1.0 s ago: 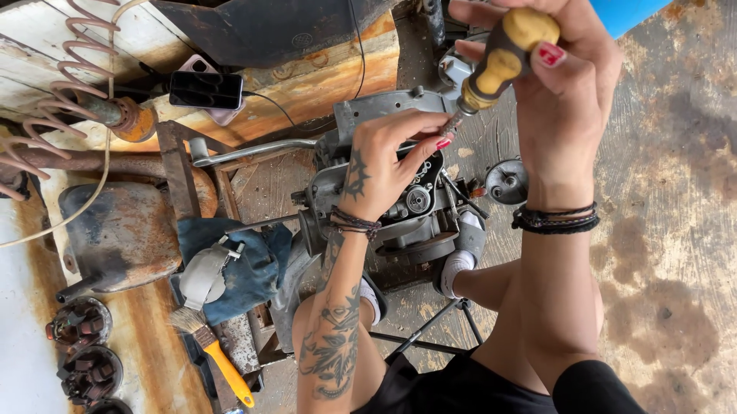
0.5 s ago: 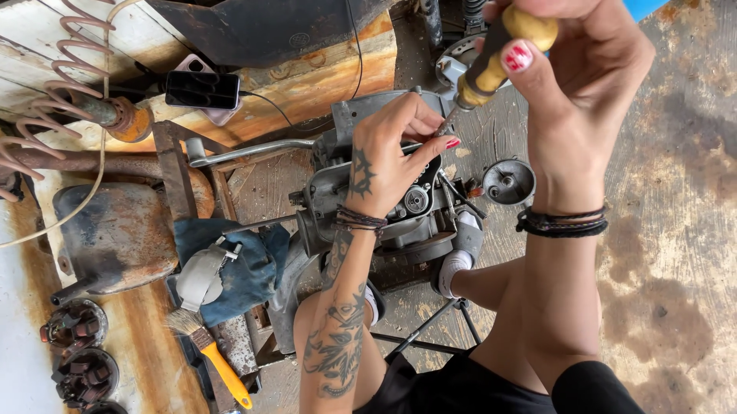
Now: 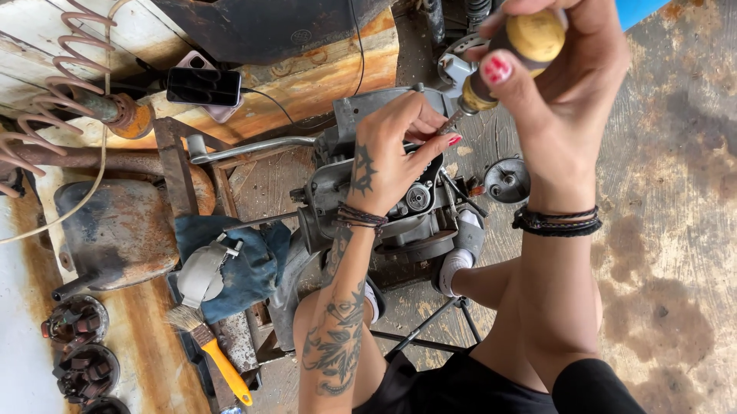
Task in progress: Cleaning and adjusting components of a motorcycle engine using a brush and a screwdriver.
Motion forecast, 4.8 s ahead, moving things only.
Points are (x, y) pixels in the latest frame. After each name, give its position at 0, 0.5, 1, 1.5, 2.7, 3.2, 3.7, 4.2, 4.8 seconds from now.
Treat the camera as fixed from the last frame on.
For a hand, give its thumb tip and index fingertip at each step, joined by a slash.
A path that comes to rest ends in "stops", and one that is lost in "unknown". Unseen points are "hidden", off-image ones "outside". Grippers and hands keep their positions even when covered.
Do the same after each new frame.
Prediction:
yellow and black screwdriver: (484, 89) (477, 84) (489, 89) (481, 88) (494, 86) (489, 87) (500, 113) (494, 89) (485, 99)
left hand: (461, 136)/(435, 133) (461, 140)/(435, 136) (454, 140)/(442, 137) (458, 141)/(436, 131) (454, 138)/(436, 136) (450, 141)/(440, 135) (457, 146)/(463, 132) (461, 136)/(432, 138) (456, 136)/(439, 136)
right hand: (496, 60)/(519, 14) (500, 86)/(490, 40) (538, 60)/outside (517, 55)/(518, 13) (512, 33)/(558, 3) (520, 62)/(537, 30) (546, 39)/(554, 30) (475, 79)/(534, 11) (497, 91)/(497, 38)

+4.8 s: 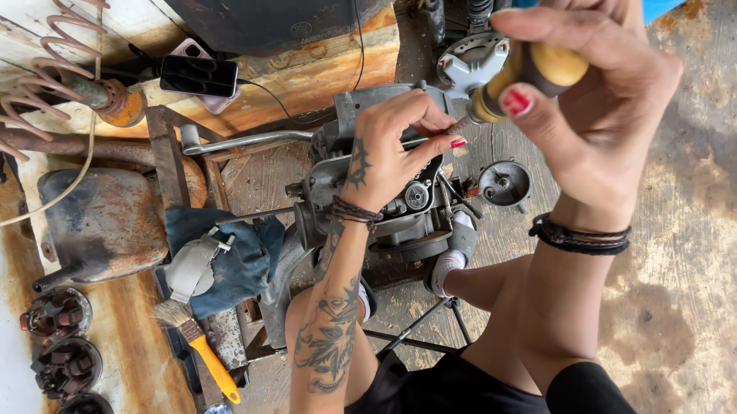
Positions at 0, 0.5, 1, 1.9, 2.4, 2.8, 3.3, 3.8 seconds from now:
yellow and black screwdriver: (497, 95) (500, 94) (485, 99) (505, 92) (505, 81) (501, 77) (500, 77) (482, 75)
left hand: (464, 134)/(446, 133) (454, 131)/(465, 118) (465, 135)/(443, 132) (473, 141)/(450, 130) (463, 137)/(468, 122) (475, 138)/(442, 129) (458, 134)/(455, 126) (462, 134)/(441, 127)
right hand: (514, 86)/(516, 32) (521, 69)/(539, 19) (526, 97)/(528, 32) (552, 84)/(552, 18) (556, 72)/(564, 5) (542, 60)/outside (553, 61)/(561, 9) (579, 66)/outside

